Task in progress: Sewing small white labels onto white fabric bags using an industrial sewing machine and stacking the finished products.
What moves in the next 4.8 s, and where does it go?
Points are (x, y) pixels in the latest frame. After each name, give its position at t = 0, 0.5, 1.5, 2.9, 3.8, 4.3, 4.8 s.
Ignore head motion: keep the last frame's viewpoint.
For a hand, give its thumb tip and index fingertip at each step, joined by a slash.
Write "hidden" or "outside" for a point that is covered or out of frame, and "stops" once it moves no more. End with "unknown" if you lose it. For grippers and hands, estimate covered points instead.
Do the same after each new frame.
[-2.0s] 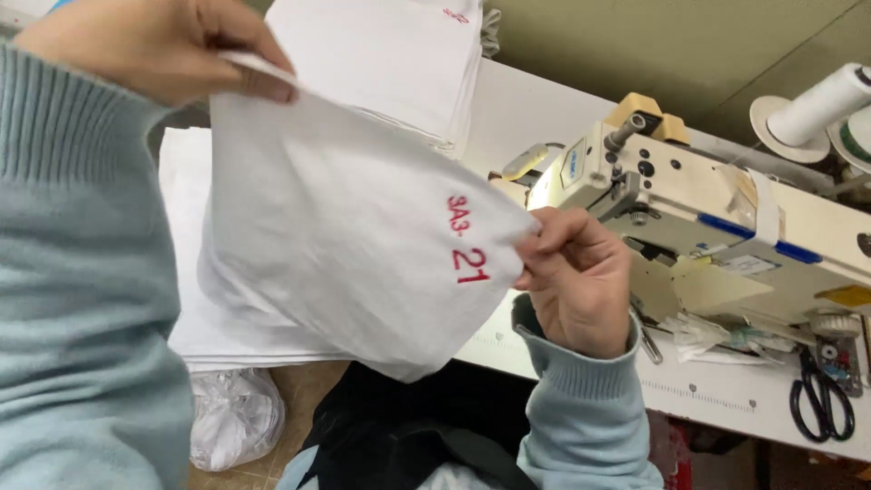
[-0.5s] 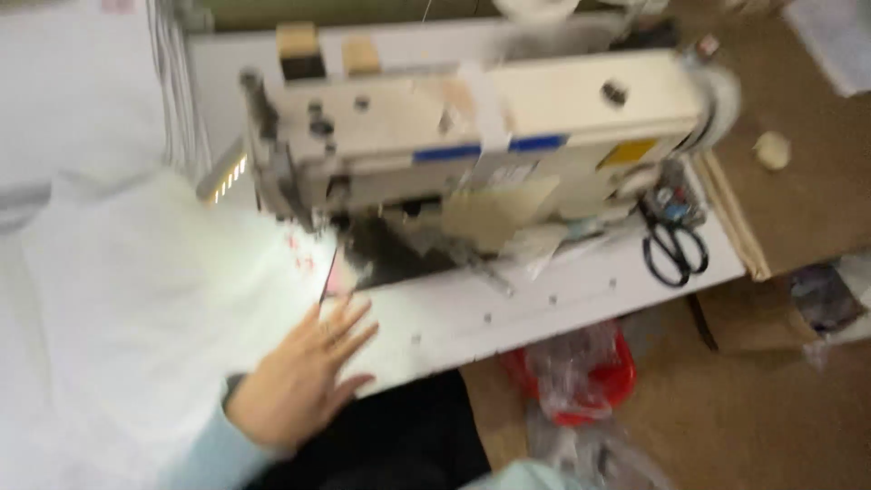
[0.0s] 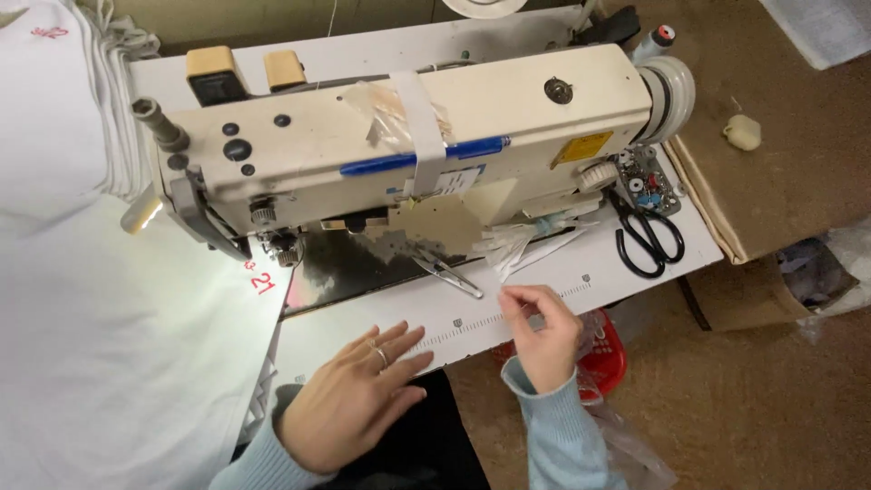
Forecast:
short white label strip: hidden (523, 257) (507, 343) (244, 451) (242, 475) (250, 437) (234, 417)
right hand: (499, 302)/(500, 297) (523, 247)/(529, 241) (499, 360)/(494, 355) (252, 415)/(262, 389) (251, 431)/(258, 428) (275, 411)/(285, 395) (255, 436)/(271, 424)

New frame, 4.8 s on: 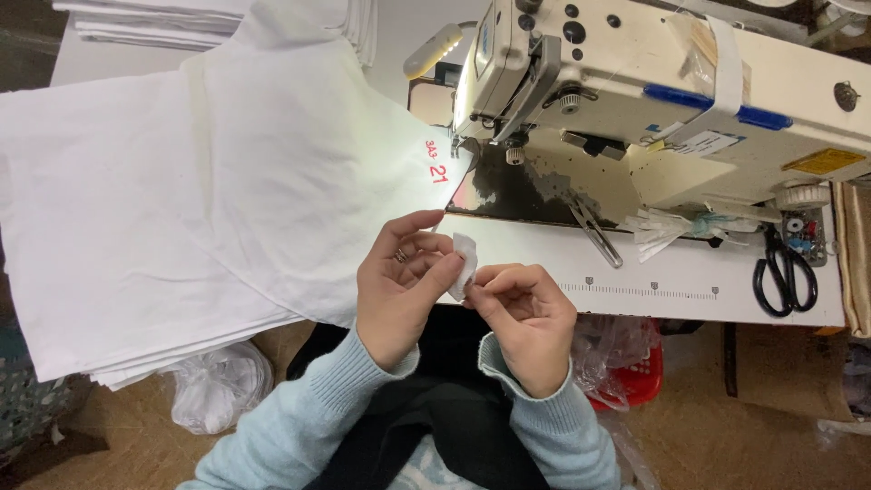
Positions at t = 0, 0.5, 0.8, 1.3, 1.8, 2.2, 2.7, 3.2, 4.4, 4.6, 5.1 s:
short white label strip: (461, 268) (456, 266) (471, 262) (469, 278) (475, 273) (465, 299) (459, 319) (475, 282) hidden hidden hidden
left hand: (457, 259)/(436, 216) (454, 257)/(422, 218) (471, 266)/(435, 221) (466, 269)/(436, 215) (465, 275)/(436, 212) (467, 279)/(436, 204) (469, 286)/(445, 206) (467, 264)/(442, 227) (431, 196)/(445, 190) (433, 197)/(447, 187) (432, 208)/(452, 176)
right hand: (471, 291)/(487, 287) (454, 291)/(460, 298) (463, 281)/(480, 273) (477, 273)/(483, 280) (479, 265)/(486, 273) (477, 276)/(486, 270) (486, 299)/(479, 298) (483, 271)/(479, 261) (447, 169)/(461, 174) (447, 168)/(460, 176) (459, 182)/(457, 171)

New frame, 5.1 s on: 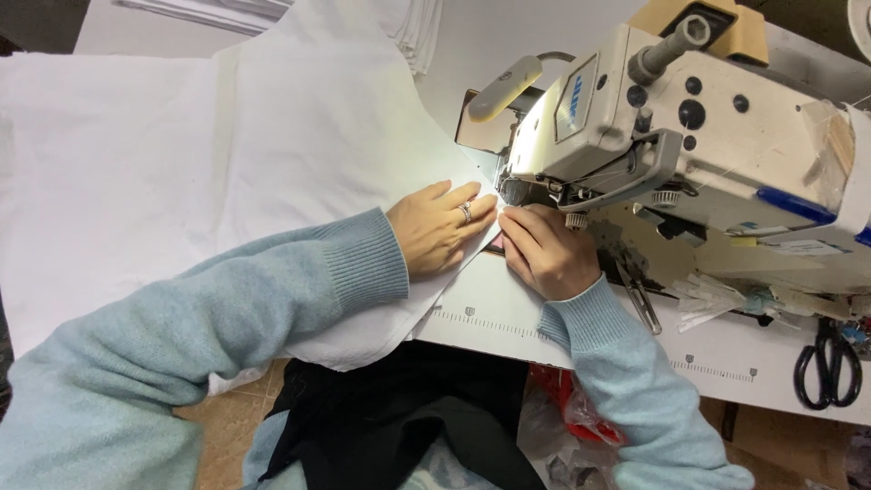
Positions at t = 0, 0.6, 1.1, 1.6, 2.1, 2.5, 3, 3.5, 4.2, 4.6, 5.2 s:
white fabric bag marked 3A3-21: (347, 174) (349, 161) (349, 160) (349, 154) (347, 152) (344, 156) (341, 159) (349, 191) (354, 53) outside outside
short white label strip: hidden hidden hidden hidden hidden hidden hidden hidden (435, 290) outside hidden
left hand: (467, 244)/(495, 214) (465, 222)/(496, 192) (466, 219)/(497, 194) (472, 210)/(490, 191) (472, 200)/(485, 184) (483, 202)/(482, 192) (460, 167)/(449, 154) (230, 109)/(202, 84) outside outside outside
right hand: (504, 234)/(503, 220) (501, 227)/(503, 200) (500, 227)/(502, 196) (555, 201)/(518, 190) (552, 189)/(526, 178) (563, 191)/(527, 186) (487, 287)/(499, 260) (401, 335)/(404, 301) unknown

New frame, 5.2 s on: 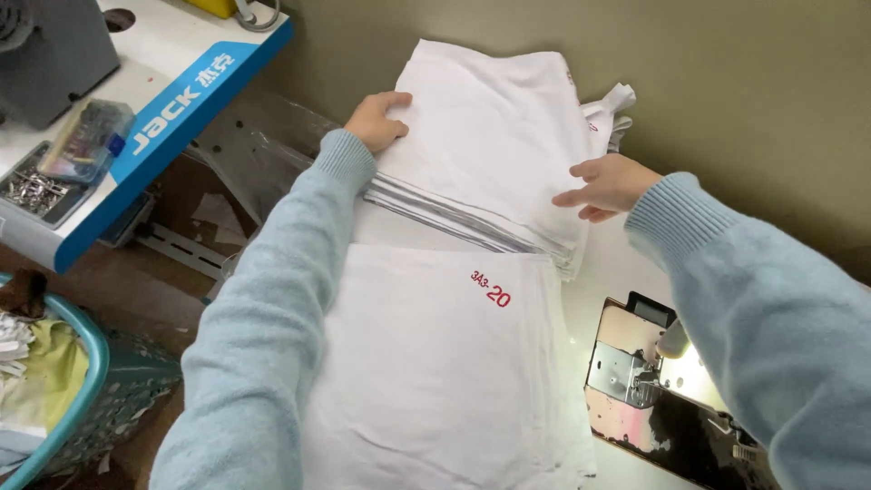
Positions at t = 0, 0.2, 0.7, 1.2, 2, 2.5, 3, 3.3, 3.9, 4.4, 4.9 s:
white fabric bag marked 3A3-21: (487, 143) (491, 131) (431, 119) (452, 153) stops
tied bundle of white strips: (11, 343) (11, 343) (11, 343) (11, 343) outside outside (109, 339) (452, 412) outside outside outside
left hand: (402, 130)/(408, 99) (399, 121)/(410, 91) (477, 153)/(484, 150) (106, 301)/(115, 280) (30, 316)/(8, 309) outside outside (259, 397)/(278, 366) outside/(628, 464) outside outside
right hand: (556, 198)/(576, 165) (542, 148)/(562, 120) (471, 122)/(504, 138) (403, 142)/(401, 128) (235, 355)/(227, 319) (242, 348)/(234, 315) (194, 452)/(173, 330) (502, 476)/(531, 452) outside outside outside

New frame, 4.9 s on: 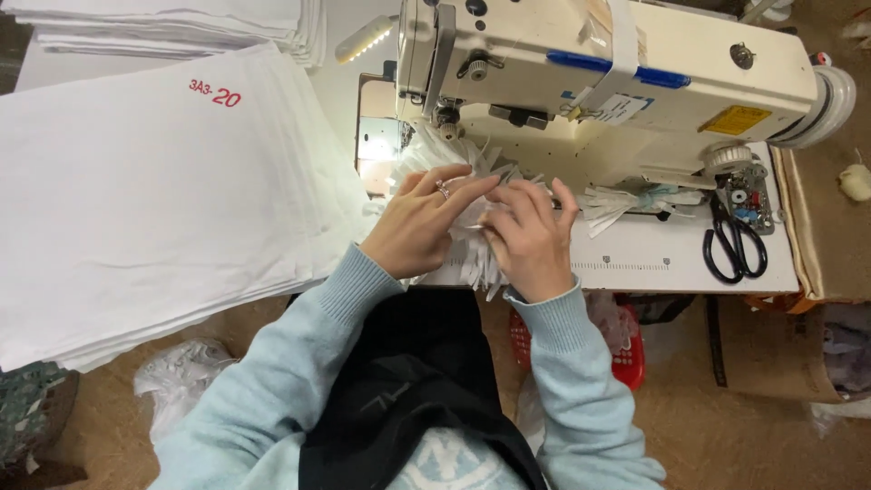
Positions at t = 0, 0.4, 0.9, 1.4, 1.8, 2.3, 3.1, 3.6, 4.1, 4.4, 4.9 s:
tied bundle of white strips: (470, 207) (513, 206) (545, 185) (533, 179) (533, 179) (533, 179) (533, 179) (533, 179) (533, 179) (541, 185) (536, 185)
long white fabric strip: (476, 227) (625, 223) (630, 232) (500, 220) (448, 234) (385, 208) (341, 198) (354, 202) (569, 218) (621, 253) (541, 243)
left hand: (441, 226)/(492, 181) (510, 208)/(524, 196) (548, 194)/(575, 183) (481, 240)/(492, 237) (422, 272)/(432, 265) (310, 270)/(322, 269) (241, 233)/(252, 240) (250, 233)/(257, 246) (425, 218)/(429, 209) (538, 185)/(550, 176) (528, 182)/(521, 156)
right hand: (482, 225)/(491, 219) (649, 221)/(636, 224) (665, 222)/(661, 203) (541, 213)/(520, 186) (460, 203)/(447, 201) (428, 170)/(409, 162) (422, 163)/(407, 155) (441, 169)/(431, 160) (600, 179)/(586, 164) (659, 183)/(643, 179) (544, 184)/(550, 183)

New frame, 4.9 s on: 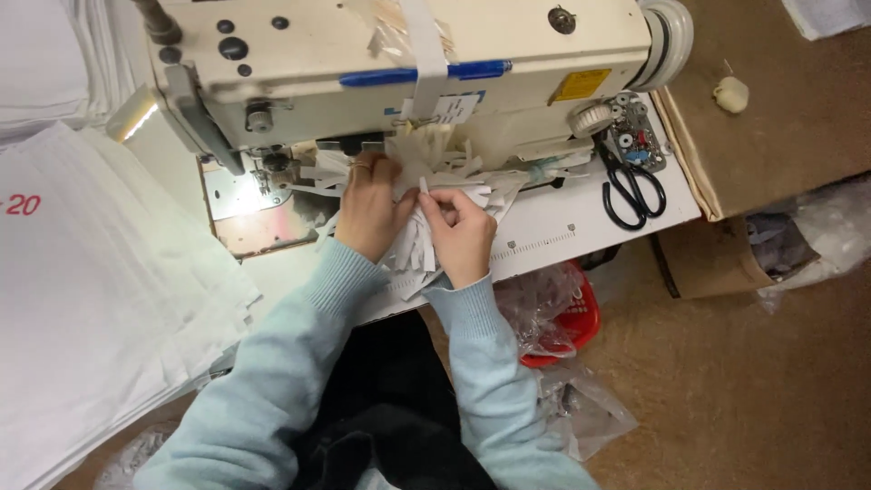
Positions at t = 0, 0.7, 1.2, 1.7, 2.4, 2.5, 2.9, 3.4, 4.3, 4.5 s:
white fabric bag marked 3A3-21: (38, 54) (38, 54) (38, 54) (38, 54) (38, 54) (38, 54) (38, 54) (38, 54) (38, 54) outside
tied bundle of white strips: (419, 197) (421, 195) (417, 200) (413, 195) (406, 199) (408, 199) (410, 198) (408, 203) stops
left hand: (413, 193)/(396, 169) (418, 194)/(403, 188) (410, 187)/(408, 186) (407, 199)/(402, 198) (392, 188)/(392, 183) (394, 182)/(394, 177) (386, 175)/(383, 175) (338, 155)/(354, 161) outside outside
right hand: (423, 197)/(429, 194) (433, 198)/(437, 191) (426, 203)/(427, 195) (421, 199)/(424, 195) (419, 190)/(433, 172) (419, 190)/(433, 173) (414, 196)/(428, 170) (434, 202)/(440, 173) (245, 284)/(238, 275) (189, 280)/(177, 272)

